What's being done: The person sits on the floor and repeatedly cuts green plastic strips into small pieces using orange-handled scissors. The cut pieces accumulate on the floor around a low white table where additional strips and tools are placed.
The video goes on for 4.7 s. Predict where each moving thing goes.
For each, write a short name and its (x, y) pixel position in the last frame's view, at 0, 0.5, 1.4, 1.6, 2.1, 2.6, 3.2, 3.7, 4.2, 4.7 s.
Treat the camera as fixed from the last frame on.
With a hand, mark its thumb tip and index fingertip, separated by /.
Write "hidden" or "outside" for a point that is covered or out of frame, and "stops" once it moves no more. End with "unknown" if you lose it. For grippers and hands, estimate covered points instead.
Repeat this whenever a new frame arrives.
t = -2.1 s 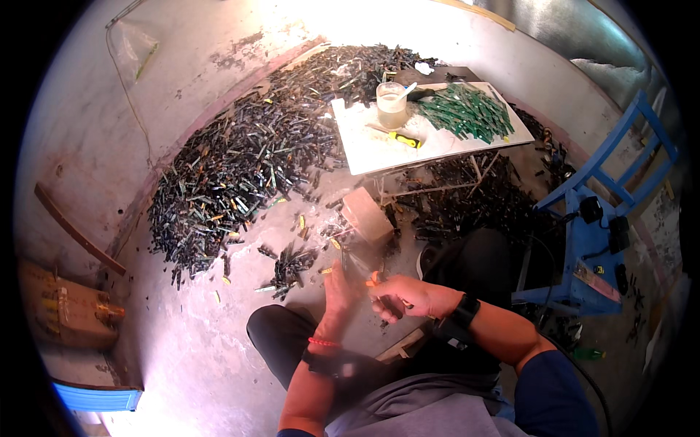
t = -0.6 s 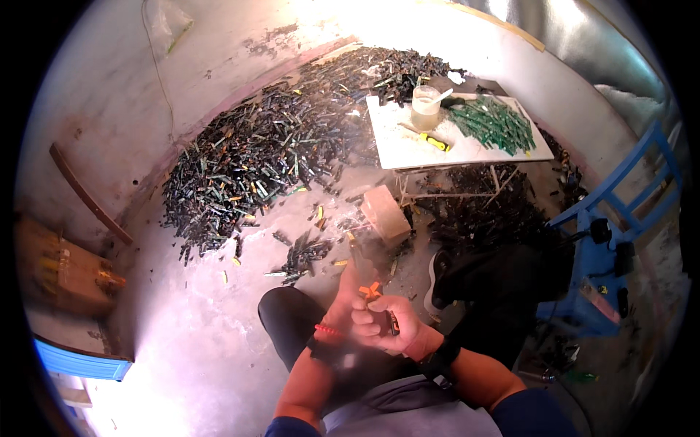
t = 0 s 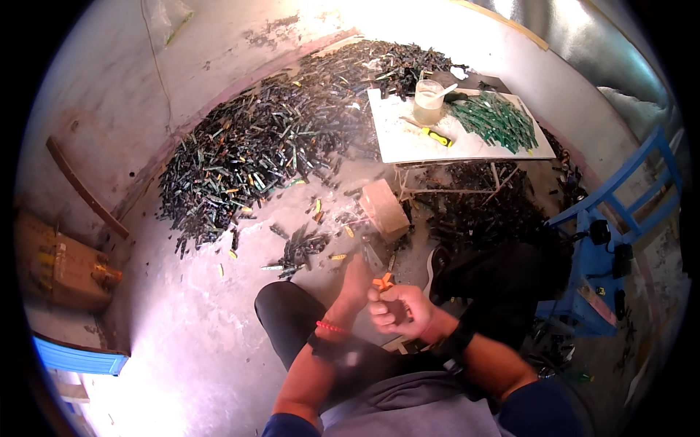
orange-handled needle-nose pliers: (384, 283) (418, 250) (400, 259) (374, 288) (415, 257) (400, 272) (374, 285) (397, 263) (377, 289) (406, 260)
left hand: (366, 257)/(372, 265) (371, 257)/(374, 272) (363, 255)/(365, 273) (363, 258)/(369, 265) (364, 257)/(378, 273) (376, 267)/(377, 273) (350, 248)/(370, 264) (354, 255)/(362, 266) (351, 254)/(363, 264) (363, 256)/(366, 269)
right hand: (386, 296)/(380, 298) (430, 260)/(432, 250) (411, 272)/(412, 271) (375, 297)/(372, 302) (421, 269)/(428, 256) (399, 290)/(408, 296) (366, 287)/(372, 306) (401, 276)/(407, 268) (373, 291)/(375, 308) (412, 275)/(419, 271)

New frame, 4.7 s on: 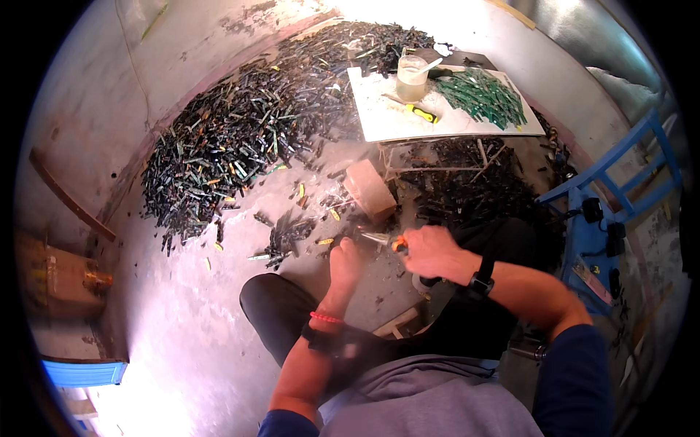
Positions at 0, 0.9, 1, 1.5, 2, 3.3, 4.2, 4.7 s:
orange-handled needle-nose pliers: (397, 243) (380, 268) (368, 276) (394, 258) (413, 257) (405, 264) (408, 273) (395, 208)
black plastic strip with green circuit board: (357, 239) (357, 240) (356, 241) (357, 241) (370, 252) (367, 254) (352, 236) (372, 239)
left hand: (352, 239)/(356, 252) (346, 237)/(357, 250) (342, 236)/(358, 250) (350, 243)/(351, 258) (353, 251)/(354, 264) (352, 236)/(370, 259) (342, 230)/(354, 254) (363, 235)/(368, 264)
right hand: (404, 258)/(411, 253) (374, 272)/(379, 287) (363, 274)/(364, 294) (397, 266)/(404, 267) (414, 265)/(415, 256) (421, 269)/(423, 259) (407, 285)/(412, 283) (387, 221)/(390, 213)

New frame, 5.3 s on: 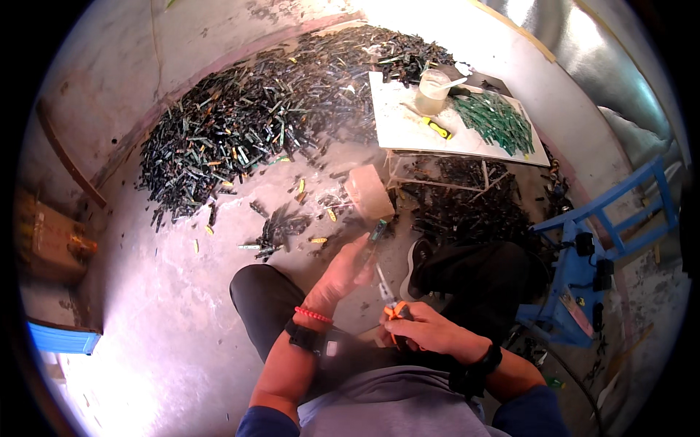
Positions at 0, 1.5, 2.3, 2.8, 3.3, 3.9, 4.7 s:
orange-handled needle-nose pliers: (395, 307) (423, 259) (389, 268) (380, 281) (381, 290) (376, 285) (384, 286)
black plastic strip with green circuit board: (373, 241) (387, 248) (359, 245) (354, 243) (356, 243) stops
left hand: (361, 234)/(365, 265) (355, 229)/(371, 259) (337, 227)/(365, 240) (334, 226)/(353, 249) (340, 222)/(359, 248) (344, 223)/(363, 252) (347, 227)/(362, 252)
right hand: (391, 324)/(386, 329) (415, 261)/(411, 262) (380, 263)/(365, 268) (364, 286)/(362, 291) (385, 307)/(367, 302) (383, 301)/(361, 299) (384, 304)/(376, 304)

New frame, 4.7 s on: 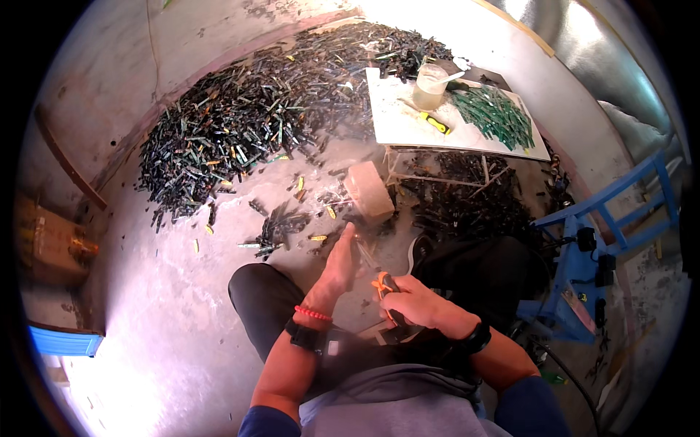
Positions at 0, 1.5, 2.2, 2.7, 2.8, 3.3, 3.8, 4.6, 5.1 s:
orange-handled needle-nose pliers: (383, 283) (388, 283) (393, 268) (391, 251) (395, 250) (399, 252) (391, 277) (397, 265) (403, 258)
left hand: (345, 223)/(361, 249) (352, 226)/(364, 254) (344, 226)/(357, 256) (343, 233)/(351, 257) (346, 236)/(351, 259) (355, 248)/(350, 257) (342, 230)/(347, 259) (348, 227)/(353, 261) (352, 229)/(357, 258)
right hand: (383, 301)/(375, 302) (385, 299)/(382, 305) (396, 284)/(404, 276) (405, 267)/(409, 258) (411, 261)/(414, 253) (413, 265)/(415, 258) (395, 299)/(390, 299) (405, 286)/(406, 288) (416, 278)/(421, 277)

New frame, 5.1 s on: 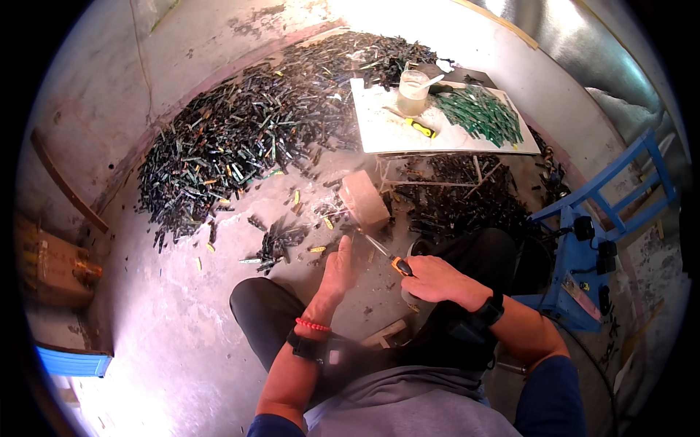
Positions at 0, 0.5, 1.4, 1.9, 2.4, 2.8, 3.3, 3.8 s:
orange-handled needle-nose pliers: (397, 262) (397, 257) (401, 253) (399, 257) (384, 268) (364, 273) (385, 257) (366, 269)
left hand: (345, 238)/(353, 266) (343, 238)/(356, 268) (349, 240)/(357, 273) (349, 241)/(355, 273) (345, 242)/(354, 271) (339, 239)/(358, 248) (337, 238)/(345, 263) (340, 242)/(346, 261)
right hand: (411, 281)/(416, 280) (412, 274)/(423, 273) (416, 272)/(425, 276) (407, 276)/(415, 283) (385, 284)/(387, 291) (364, 287)/(356, 293) (392, 273)/(397, 266) (363, 282)/(364, 291)

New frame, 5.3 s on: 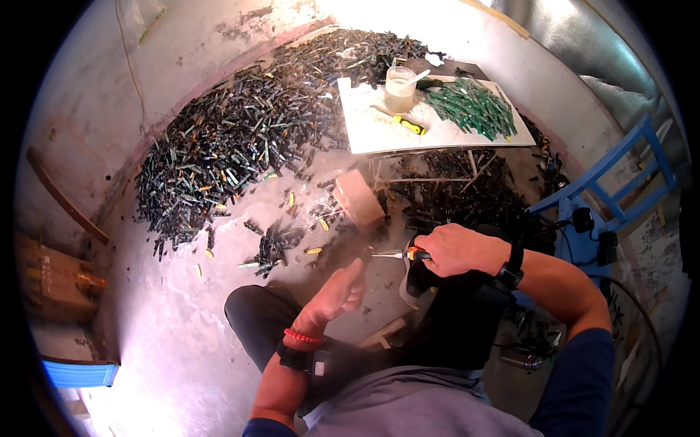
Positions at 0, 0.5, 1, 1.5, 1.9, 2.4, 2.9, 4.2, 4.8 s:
orange-handled needle-nose pliers: (413, 253) (430, 279) (391, 288) (395, 275) (381, 272) (394, 266) (375, 283) (384, 270) (370, 283)
black plastic strip with green circuit board: (364, 260) (373, 284) (356, 260) (356, 252) (348, 245) stops
left hand: (359, 261)/(349, 287) (359, 276)/(351, 310) (342, 259)/(338, 293) (347, 255)/(353, 282) (340, 248)/(347, 274) (338, 250)/(344, 277) (343, 250)/(349, 273) (353, 256)/(351, 273) (352, 256)/(349, 272)
right hand: (430, 261)/(431, 254) (438, 291)/(436, 287) (389, 308)/(396, 311) (395, 296)/(401, 299) (379, 287)/(383, 292) (393, 279)/(391, 287) (378, 293)/(370, 306) (386, 286)/(395, 295) (367, 294)/(365, 308)

